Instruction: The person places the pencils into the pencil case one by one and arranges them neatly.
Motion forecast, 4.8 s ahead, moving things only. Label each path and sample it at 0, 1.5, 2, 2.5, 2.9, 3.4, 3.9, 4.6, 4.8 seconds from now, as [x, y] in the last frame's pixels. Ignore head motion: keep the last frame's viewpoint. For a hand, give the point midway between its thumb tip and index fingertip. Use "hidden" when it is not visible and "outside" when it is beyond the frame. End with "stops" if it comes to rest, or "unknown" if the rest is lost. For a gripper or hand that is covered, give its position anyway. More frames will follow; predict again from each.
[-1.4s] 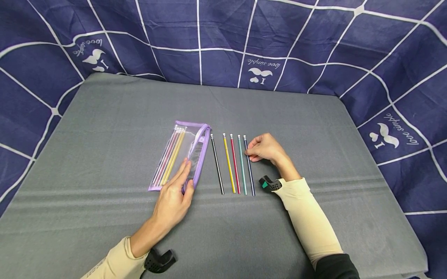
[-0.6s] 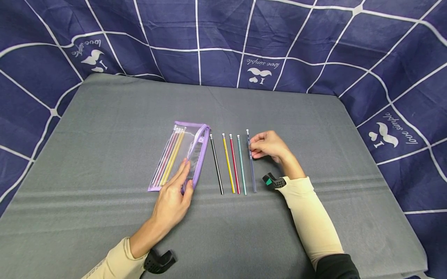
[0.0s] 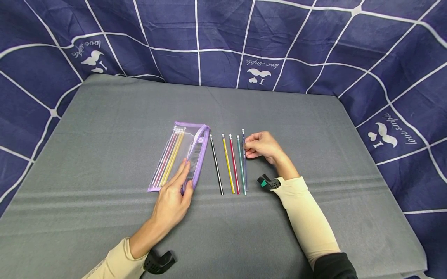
dark blue pencil: [245, 160] [219, 157] [211, 157] [208, 154] [202, 157] [198, 159] [188, 157] [181, 159] [181, 159]
right hand: [242, 147] [218, 143] [210, 143] [209, 141] [202, 145] [197, 148] [191, 151] [195, 149] [200, 147]

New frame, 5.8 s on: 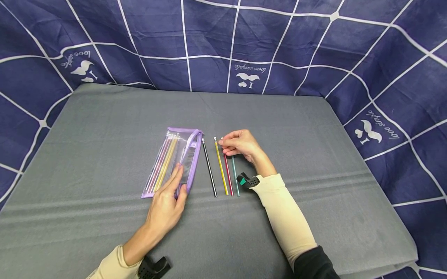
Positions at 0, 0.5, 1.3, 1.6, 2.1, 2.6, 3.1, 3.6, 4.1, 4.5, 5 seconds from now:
teal pencil: [234, 167] [234, 167] [234, 167] [234, 167] [235, 167] [235, 166] [236, 163] [233, 161] [227, 159] [220, 160] [212, 159]
right hand: [217, 143] [226, 142] [228, 150] [228, 153] [229, 153] [229, 151] [231, 149] [230, 145] [227, 144] [221, 144] [215, 143]

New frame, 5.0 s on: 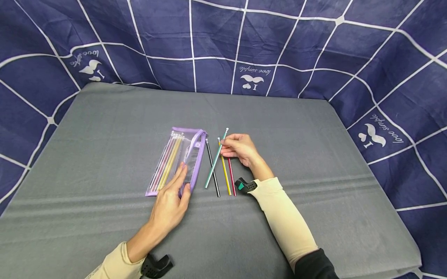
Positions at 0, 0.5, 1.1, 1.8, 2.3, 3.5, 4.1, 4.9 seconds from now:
teal pencil: [217, 158] [211, 158] [202, 157] [193, 162] [177, 161] stops
right hand: [219, 143] [214, 143] [204, 146] [194, 150] [193, 148] [207, 148] [217, 147] [224, 156]

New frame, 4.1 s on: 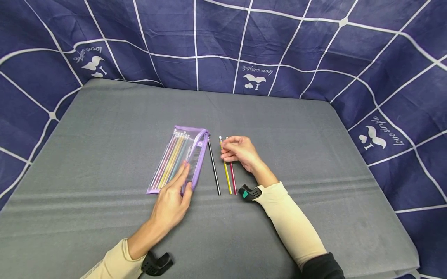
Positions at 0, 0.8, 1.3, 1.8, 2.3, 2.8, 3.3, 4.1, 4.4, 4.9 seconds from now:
red pencil: [232, 167] [232, 167] [232, 165] [233, 166] [233, 165] [234, 163] [232, 162] [227, 162] [224, 161] [217, 159]
right hand: [219, 146] [226, 155] [226, 157] [227, 156] [228, 155] [229, 153] [229, 151] [224, 150] [222, 150] [216, 148]

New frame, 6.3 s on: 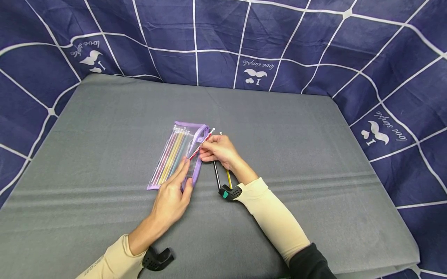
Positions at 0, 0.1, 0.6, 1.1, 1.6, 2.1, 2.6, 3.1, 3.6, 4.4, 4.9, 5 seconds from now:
yellow pencil: [228, 174] [228, 174] [228, 174] [228, 174] [228, 174] [228, 174] [228, 174] [228, 174] [228, 174] [224, 163] stops
right hand: [197, 147] [195, 147] [189, 149] [188, 149] [191, 148] [201, 147] [210, 146] [218, 147] [218, 151] stops

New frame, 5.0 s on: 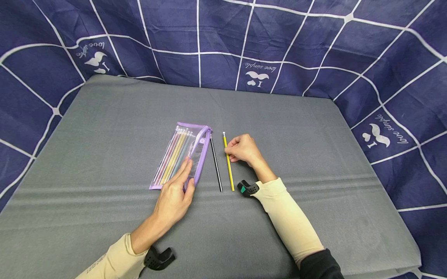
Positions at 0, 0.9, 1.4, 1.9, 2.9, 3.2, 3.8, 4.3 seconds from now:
yellow pencil: [228, 161] [228, 156] [224, 156] [215, 155] [198, 156] [191, 157] hidden hidden
right hand: [223, 151] [226, 145] [223, 145] [216, 144] [198, 148] [195, 148] stops

